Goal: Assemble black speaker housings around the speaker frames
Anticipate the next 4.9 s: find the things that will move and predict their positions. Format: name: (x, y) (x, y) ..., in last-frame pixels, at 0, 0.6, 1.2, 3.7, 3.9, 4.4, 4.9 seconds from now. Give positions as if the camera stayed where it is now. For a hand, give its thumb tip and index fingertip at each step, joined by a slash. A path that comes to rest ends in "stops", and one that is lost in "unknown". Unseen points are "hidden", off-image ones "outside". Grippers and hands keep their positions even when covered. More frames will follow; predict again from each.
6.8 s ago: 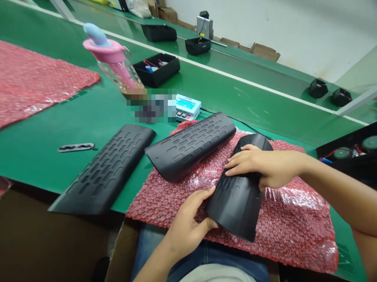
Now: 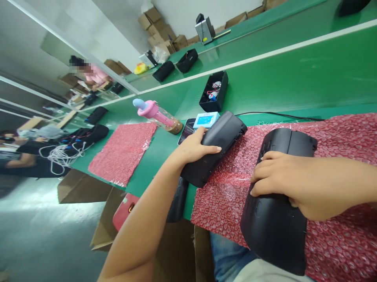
black patterned speaker housing: (278, 200) (280, 201) (287, 198) (285, 191) (284, 195) (283, 201) (277, 202)
black patterned speaker housing: (214, 149) (217, 150) (226, 133) (322, 58) stops
black speaker frame with drivers: (214, 92) (214, 92) (214, 92) (188, 160) (200, 161) (212, 165) (213, 165)
left hand: (219, 148)/(211, 134) (227, 145)/(213, 136) (239, 137)/(223, 89) (204, 133)/(194, 151) (215, 144)/(204, 158) (206, 172)/(217, 161) (201, 176)/(216, 162)
right hand: (295, 195)/(263, 206) (292, 196)/(260, 205) (289, 204)/(260, 202) (292, 207)/(256, 198) (294, 207)/(257, 199) (297, 210)/(260, 204) (291, 196)/(254, 180)

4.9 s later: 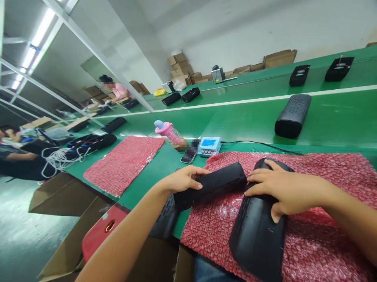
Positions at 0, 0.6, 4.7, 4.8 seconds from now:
black speaker frame with drivers: (210, 186) (208, 185) hidden (207, 178)
right hand: (273, 215)/(245, 198) (282, 206)/(251, 196) (291, 218)/(267, 200) (292, 220)/(268, 200)

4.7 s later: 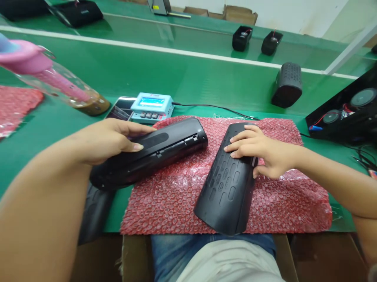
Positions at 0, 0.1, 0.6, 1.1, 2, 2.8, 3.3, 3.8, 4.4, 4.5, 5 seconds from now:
black patterned speaker housing: (232, 177) (230, 178) (240, 186) (246, 184) (246, 183) (239, 184) (230, 178) (236, 181) (242, 183) (241, 182) (233, 190)
black speaker frame with drivers: hidden (151, 152) (154, 152) (157, 156) (159, 153) (156, 153) (153, 154) (157, 156) (167, 171) (167, 170) (163, 162)
right hand: (251, 173)/(231, 162) (253, 175)/(232, 162) (261, 181)/(222, 172) (264, 191)/(222, 183) (260, 178)/(228, 180) (252, 179)/(216, 182) (245, 183)/(208, 181) unknown

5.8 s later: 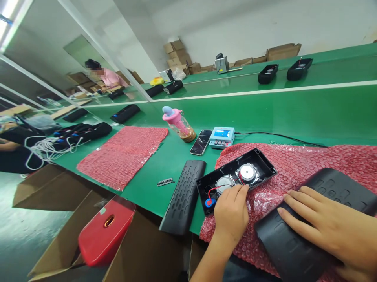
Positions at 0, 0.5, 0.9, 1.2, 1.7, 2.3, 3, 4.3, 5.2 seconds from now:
black patterned speaker housing: (315, 223) (316, 224) (314, 226) (313, 225) (313, 226) (314, 226) (314, 224) (376, 70) (350, 101)
black patterned cover panel: (184, 197) (184, 197) (184, 197) (184, 197) (184, 197) (184, 197) (185, 189) (234, 168) (233, 172)
left hand: (242, 197)/(249, 187) (240, 190)/(245, 180) (246, 187)/(245, 188) (242, 191)/(244, 181) (236, 192)/(242, 181) (231, 193)/(236, 184) (189, 207)/(172, 191) (213, 200)/(220, 165) (215, 198)/(221, 167)
right hand: (326, 261)/(279, 217) (324, 255)/(280, 217) (323, 256)/(279, 216) (322, 257)/(278, 216) (321, 256)/(279, 216) (323, 258)/(278, 216) (323, 255)/(278, 216) (355, 104)/outside (289, 120)/(290, 105)

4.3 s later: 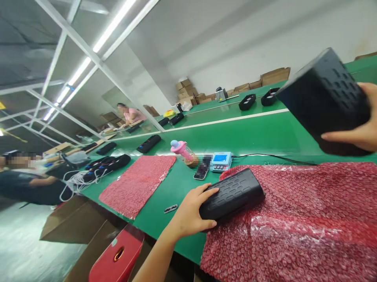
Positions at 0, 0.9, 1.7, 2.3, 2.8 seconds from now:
black patterned speaker housing: (329, 103) (326, 123) stops
black speaker frame with drivers: (233, 205) (235, 206) (225, 210) (235, 205) (264, 232)
black patterned cover panel: (231, 192) (231, 195) (222, 197) (232, 192) (257, 210)
left hand: (212, 225)/(217, 190) (214, 223)/(218, 192) (219, 227)/(221, 184) (223, 225)/(227, 184) (248, 252)/(244, 208)
right hand: (319, 131)/(351, 88) (276, 143)/(276, 129) (227, 206)/(220, 184) (246, 213)/(228, 182) (281, 254)/(263, 228)

